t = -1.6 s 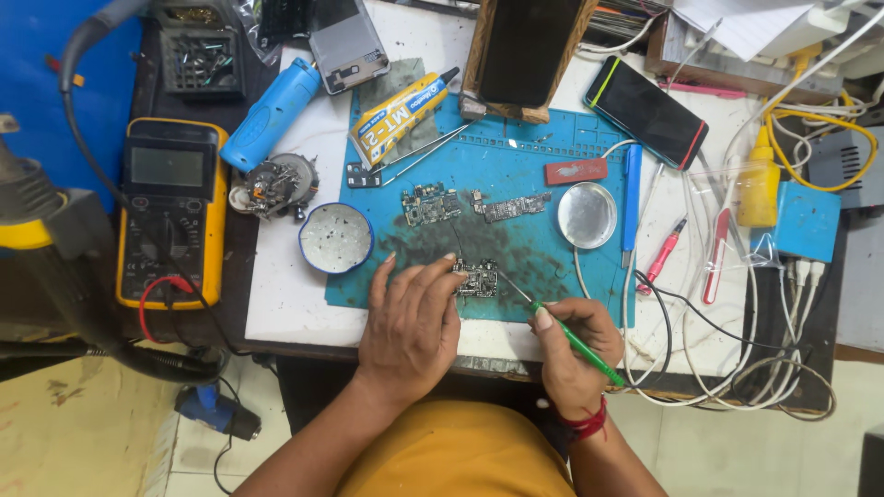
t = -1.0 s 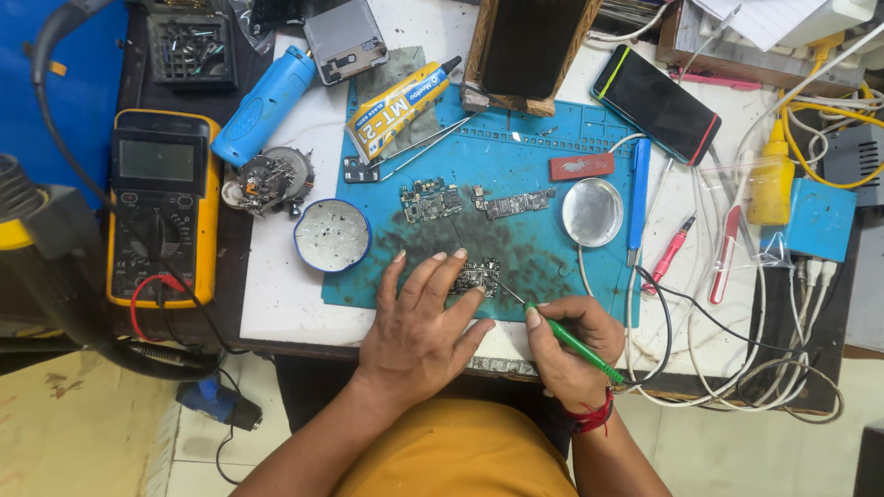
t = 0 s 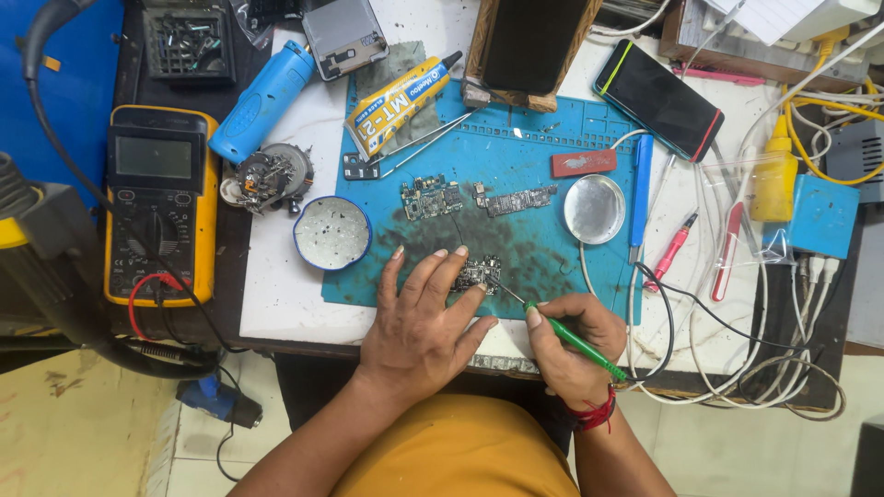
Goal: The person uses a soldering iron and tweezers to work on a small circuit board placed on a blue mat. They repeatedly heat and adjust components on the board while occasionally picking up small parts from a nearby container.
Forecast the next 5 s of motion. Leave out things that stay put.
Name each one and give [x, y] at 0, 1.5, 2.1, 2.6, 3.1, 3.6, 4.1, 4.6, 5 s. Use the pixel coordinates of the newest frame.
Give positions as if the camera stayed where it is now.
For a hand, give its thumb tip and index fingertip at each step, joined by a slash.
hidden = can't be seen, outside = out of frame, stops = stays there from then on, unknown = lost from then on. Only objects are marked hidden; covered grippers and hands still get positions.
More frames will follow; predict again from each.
green-handled soldering iron: [569, 337] [571, 336] [569, 337] [568, 335] [568, 334] [568, 337] [585, 336] outside outside
left hand: [491, 323]/[477, 291] [492, 322]/[479, 289] [491, 322]/[479, 289] [491, 322]/[479, 289] [491, 322]/[479, 289] [491, 321]/[479, 289] [484, 317]/[476, 287] [449, 301]/[454, 263] [448, 298]/[453, 261]
right hand: [537, 311]/[546, 308] [540, 311]/[549, 308] [539, 312]/[548, 309] [538, 310]/[547, 308] [537, 310]/[546, 307] [537, 311]/[546, 308] [558, 304]/[566, 302] [871, 346]/[877, 320] outside

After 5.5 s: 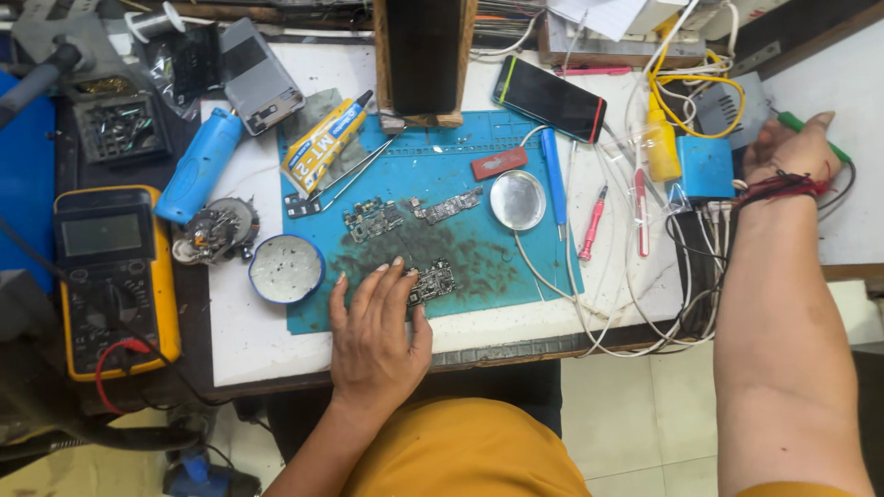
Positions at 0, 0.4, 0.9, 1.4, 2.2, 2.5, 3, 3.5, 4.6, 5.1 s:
green-handled soldering iron: [811, 135] [780, 131] [780, 131] [780, 131] hidden hidden hidden hidden hidden hidden
metal tweezers: [354, 170] [354, 170] [345, 175] [491, 160] [552, 283] [450, 300] [438, 294] [471, 271] [503, 291] [497, 304]
round blue tin of white paste: [286, 269] [286, 269] [286, 269] [286, 269] [361, 288] [362, 288] [363, 287] [363, 287] [291, 276] [291, 276]
left hand: [416, 311]/[409, 275] [428, 304]/[403, 275] [382, 326]/[339, 305] [346, 288]/[250, 259] [394, 309]/[329, 266] [394, 308]/[329, 265] [395, 307]/[330, 267] [394, 308]/[329, 267] [381, 307]/[326, 276] [443, 311]/[403, 265]
right hand: [848, 91]/[791, 104] [734, 114]/[732, 113] [384, 165]/[352, 136] [523, 194]/[504, 175] [514, 282]/[517, 257] [435, 299]/[430, 275] [418, 292]/[414, 271] [459, 275]/[453, 255] [491, 295]/[492, 277] [479, 300]/[477, 285]

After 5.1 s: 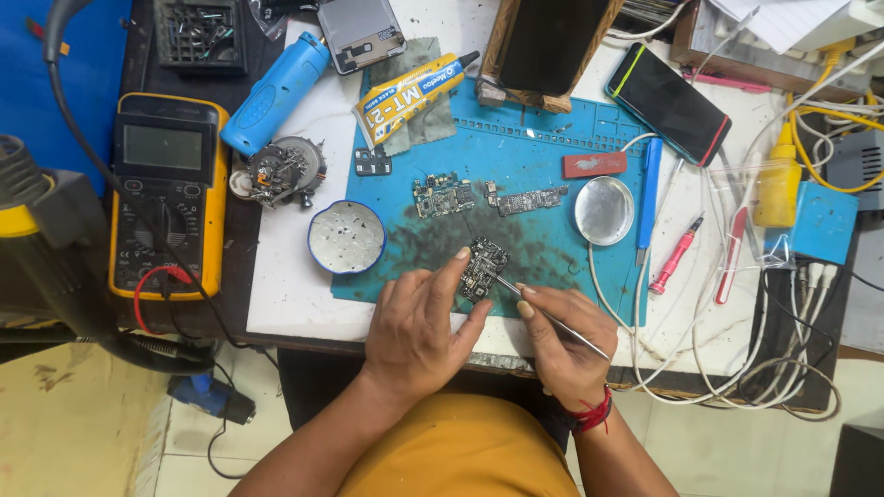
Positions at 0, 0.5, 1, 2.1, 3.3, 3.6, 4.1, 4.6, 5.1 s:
left hand: [485, 306]/[460, 250] [486, 306]/[462, 252] [485, 305]/[462, 251] [478, 296]/[457, 243] [499, 296]/[492, 235] [489, 299]/[478, 237] stops
right hand: [526, 304]/[528, 289] [522, 308]/[525, 292] [520, 307]/[523, 292] [549, 307]/[550, 284] [543, 316]/[547, 304] [530, 318]/[533, 304] [535, 317]/[537, 303] stops

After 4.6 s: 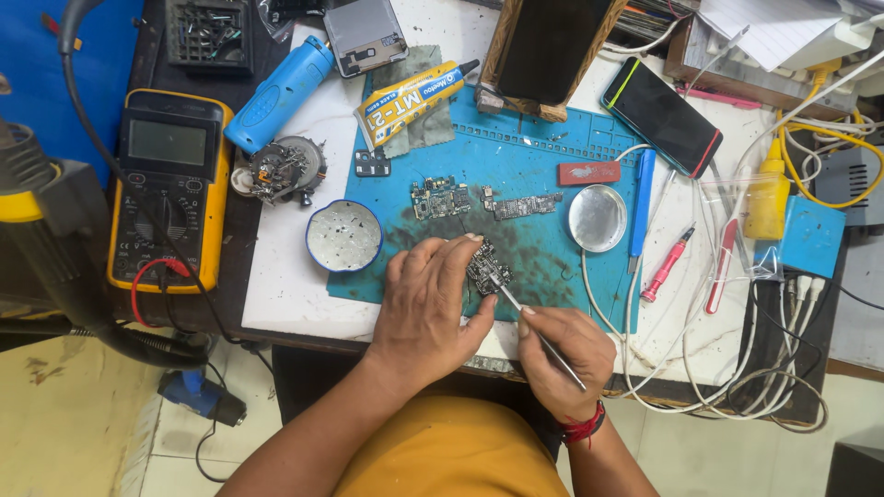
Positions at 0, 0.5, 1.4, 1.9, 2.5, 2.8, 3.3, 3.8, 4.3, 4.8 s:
green-handled soldering iron: hidden hidden outside outside [768, 327] [641, 317] [518, 317] [541, 342] [533, 349] [533, 348]
metal tweezers: [536, 330] [538, 327] [507, 355] [404, 276] [419, 274] [415, 272] [406, 271] [420, 275] stops
left hand: [489, 301]/[474, 240] [489, 300]/[473, 239] [471, 353]/[498, 320] [442, 285]/[436, 263] [447, 280]/[445, 269] [447, 276]/[444, 263] [442, 275]/[432, 260] [451, 279]/[441, 267] stops
right hand: [528, 322]/[530, 309] [530, 321]/[533, 307] [509, 356]/[519, 351] outside [748, 317]/[749, 312] [625, 311]/[624, 297] [505, 327]/[512, 300] [524, 325]/[534, 314] [512, 326]/[525, 325] [512, 325]/[525, 325]

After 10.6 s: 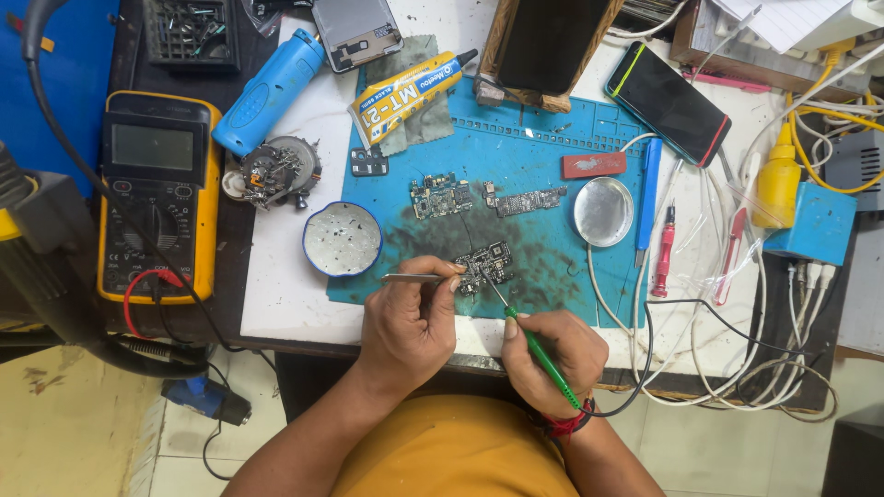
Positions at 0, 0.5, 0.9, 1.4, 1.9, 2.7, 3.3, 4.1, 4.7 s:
green-handled soldering iron: [533, 344] [532, 345] [530, 345] [532, 340] [541, 315] [551, 328] stops
right hand: [513, 320]/[524, 320] [512, 319]/[523, 321] [511, 320]/[523, 321] [510, 312]/[514, 291] [528, 314]/[539, 282] [524, 306]/[532, 303] stops

